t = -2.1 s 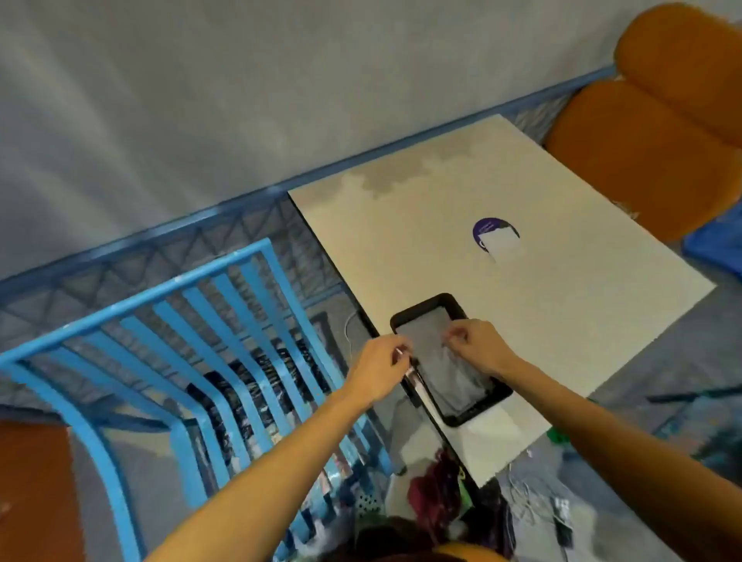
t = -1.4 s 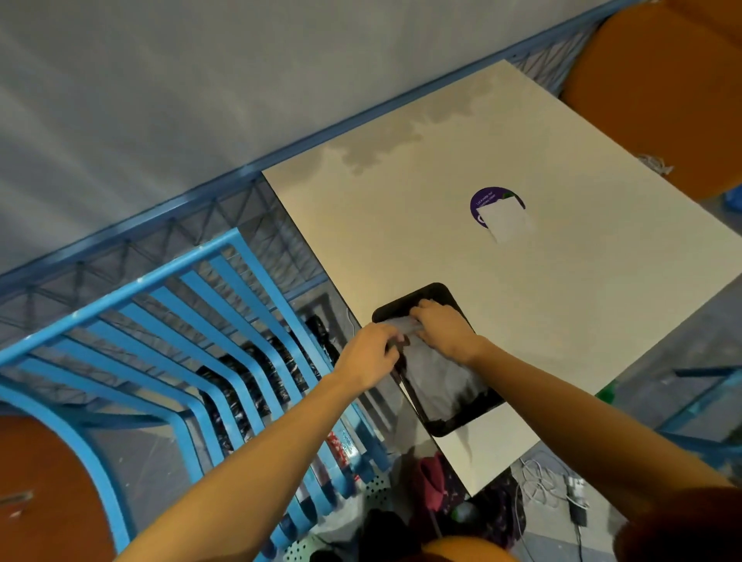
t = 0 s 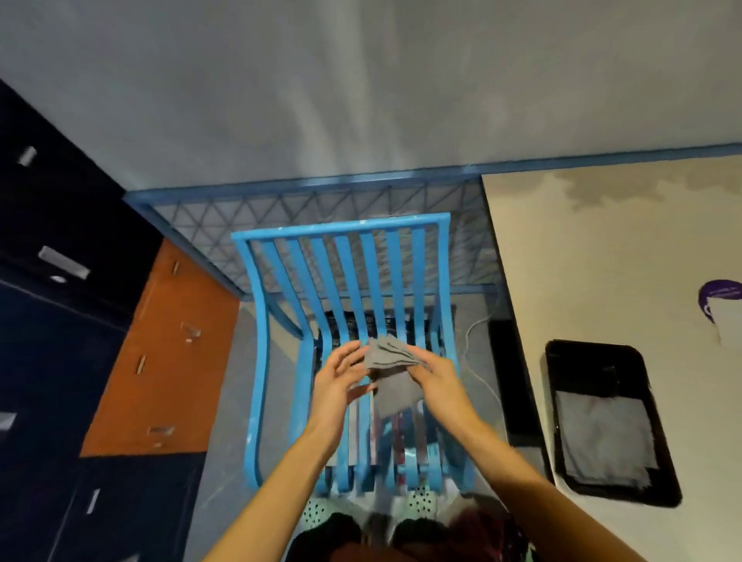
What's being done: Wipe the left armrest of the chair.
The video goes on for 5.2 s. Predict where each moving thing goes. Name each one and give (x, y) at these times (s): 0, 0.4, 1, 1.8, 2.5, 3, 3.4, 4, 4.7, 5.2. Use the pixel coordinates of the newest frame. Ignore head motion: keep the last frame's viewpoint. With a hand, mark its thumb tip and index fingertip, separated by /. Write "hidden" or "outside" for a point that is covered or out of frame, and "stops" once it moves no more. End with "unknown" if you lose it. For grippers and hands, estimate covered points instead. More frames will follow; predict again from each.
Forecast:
gray cloth: (392, 371) (286, 416) (199, 425) (247, 408) (242, 504) (248, 484) (244, 474) (244, 458) (245, 480) (245, 455)
left hand: (366, 368)/(364, 346) (266, 411)/(272, 413) (188, 428)/(184, 421) (223, 423)/(219, 416) (214, 478)/(233, 475) (228, 482)/(244, 475) (224, 473)/(238, 469) (211, 463)/(234, 452) (221, 462)/(235, 453) (217, 461)/(232, 453)
right hand: (407, 362)/(391, 344) (296, 382)/(284, 395) (194, 418)/(191, 419) (241, 413)/(238, 402) (260, 502)/(226, 494) (262, 483)/(234, 468) (265, 472)/(234, 455) (266, 465)/(236, 443) (255, 499)/(234, 469) (258, 470)/(237, 448)

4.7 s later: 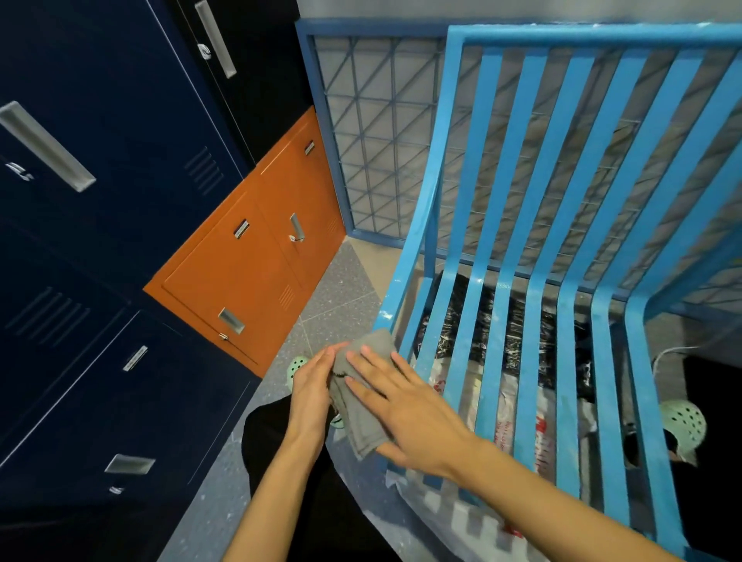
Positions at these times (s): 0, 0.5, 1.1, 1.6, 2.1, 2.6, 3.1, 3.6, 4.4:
gray cloth: (361, 394) (371, 355) (358, 389) (368, 353) (368, 358) (364, 381) (361, 367) (358, 381) (372, 345)
left hand: (333, 350)/(354, 347) (328, 346)/(349, 347) (324, 346)/(350, 350) (328, 340)/(351, 345) (333, 339)/(351, 343) (338, 351)/(350, 345) (324, 372)/(339, 367) (323, 363)/(340, 362) (353, 362)/(371, 361)
right hand: (369, 432)/(349, 369) (384, 387)/(365, 337) (371, 438)/(344, 386) (388, 383)/(359, 339) (378, 392)/(352, 347) (375, 424)/(346, 376) (360, 398)/(340, 362) (371, 417)/(343, 385) (361, 364)/(353, 332)

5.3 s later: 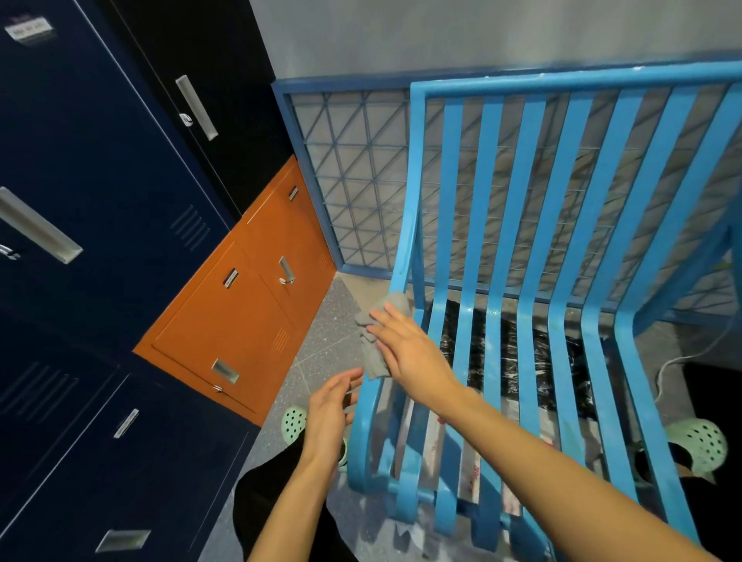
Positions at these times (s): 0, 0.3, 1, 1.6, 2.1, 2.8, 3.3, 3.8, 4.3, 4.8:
gray cloth: (379, 333) (372, 358) (371, 364) (392, 303) (400, 248) (382, 327) (361, 397) (371, 358) (394, 287) (400, 250)
left hand: (347, 378)/(366, 372) (345, 346)/(364, 347) (331, 343)/(347, 331) (372, 299)/(376, 284) (383, 287)/(381, 276) (336, 312)/(363, 310) (321, 363)/(350, 375) (334, 350)/(357, 344) (366, 286)/(383, 277) (372, 269)/(385, 264)
right hand: (379, 343)/(369, 327) (370, 371)/(361, 351) (361, 382)/(355, 351) (384, 323)/(370, 304) (399, 260)/(387, 249) (378, 338)/(366, 323) (347, 446)/(334, 428) (362, 369)/(355, 363) (383, 303)/(375, 301) (395, 262)/(389, 259)

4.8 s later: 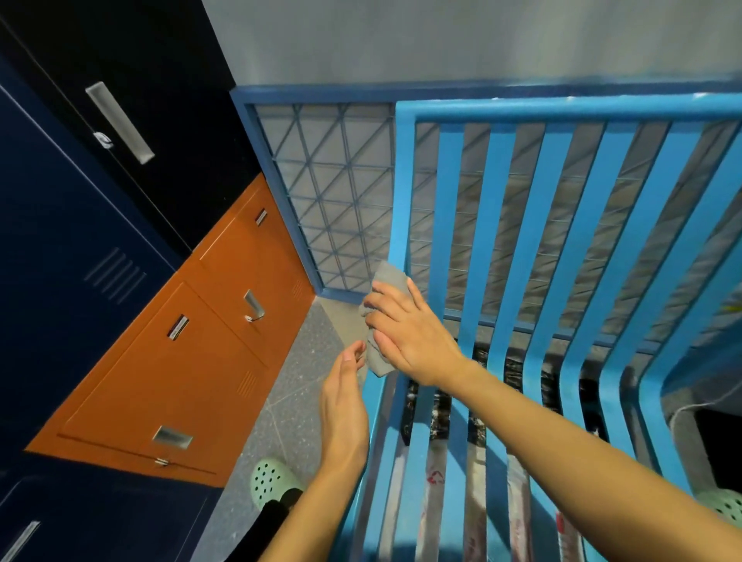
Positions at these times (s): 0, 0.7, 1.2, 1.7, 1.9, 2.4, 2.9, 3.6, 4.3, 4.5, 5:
gray cloth: (384, 313) (397, 184) (389, 239) (377, 340) (369, 388) (346, 524) (370, 443) (347, 479) outside outside (330, 549)
left hand: (345, 349)/(363, 336) (378, 279)/(393, 267) (351, 284)/(374, 276) (324, 384)/(348, 371) (317, 415)/(337, 395) (285, 481)/(317, 462) (284, 476)/(323, 466) (273, 489)/(291, 477) outside/(305, 560) (278, 552)/(292, 539) (296, 448)/(332, 450)
right hand: (376, 331)/(370, 323) (394, 200)/(381, 174) (383, 260)/(377, 235) (365, 359)/(361, 341) (355, 405)/(350, 378) outside/(322, 501) (335, 491)/(338, 427) (313, 538)/(322, 475) outside outside (315, 495)/(327, 499)

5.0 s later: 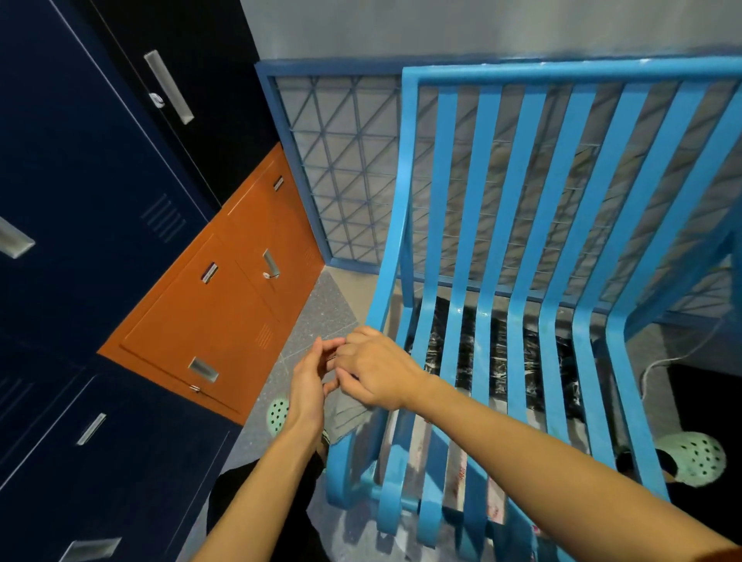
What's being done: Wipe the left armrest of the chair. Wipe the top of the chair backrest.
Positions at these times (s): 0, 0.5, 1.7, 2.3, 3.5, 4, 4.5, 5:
gray cloth: (345, 408) (378, 316) (393, 123) (395, 99) (432, 104) (461, 101) (491, 97) (528, 82)
left hand: (319, 339)/(347, 342) (358, 281)/(375, 276) (403, 146)/(396, 117) (394, 99)/(409, 92) (421, 49)/(433, 55) (452, 48)/(465, 37) (486, 42)/(486, 73) (481, 31)/(487, 56)
right hand: (335, 367)/(342, 379) (364, 280)/(377, 291) (394, 110)/(393, 114) (389, 59)/(399, 60) (436, 55)/(434, 61) (462, 61)/(459, 62) (501, 48)/(510, 76) (467, 92)/(479, 55)

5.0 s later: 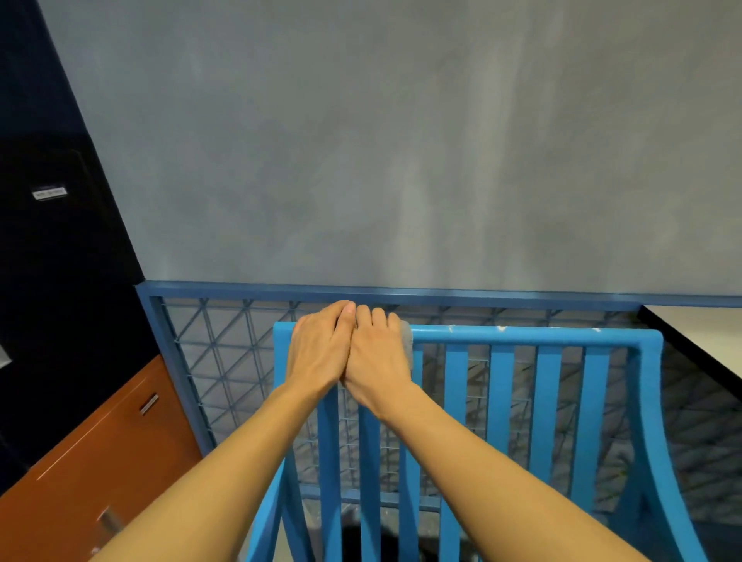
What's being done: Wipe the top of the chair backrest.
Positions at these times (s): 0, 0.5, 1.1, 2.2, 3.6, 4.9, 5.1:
gray cloth: (405, 338) (423, 346) (501, 339) (557, 346) (559, 346) (631, 378) (633, 423)
left hand: (348, 303)/(359, 320) (386, 316)/(384, 331) (407, 330)/(399, 331) (449, 321)/(451, 339) (514, 325)/(505, 333) (589, 355)/(566, 322) (593, 351)/(568, 318)
right hand: (345, 347)/(354, 312) (433, 345)/(425, 317) (480, 322)/(483, 334) (563, 323)/(571, 341) (567, 323)/(568, 335) (648, 366)/(636, 372) (652, 416)/(640, 425)

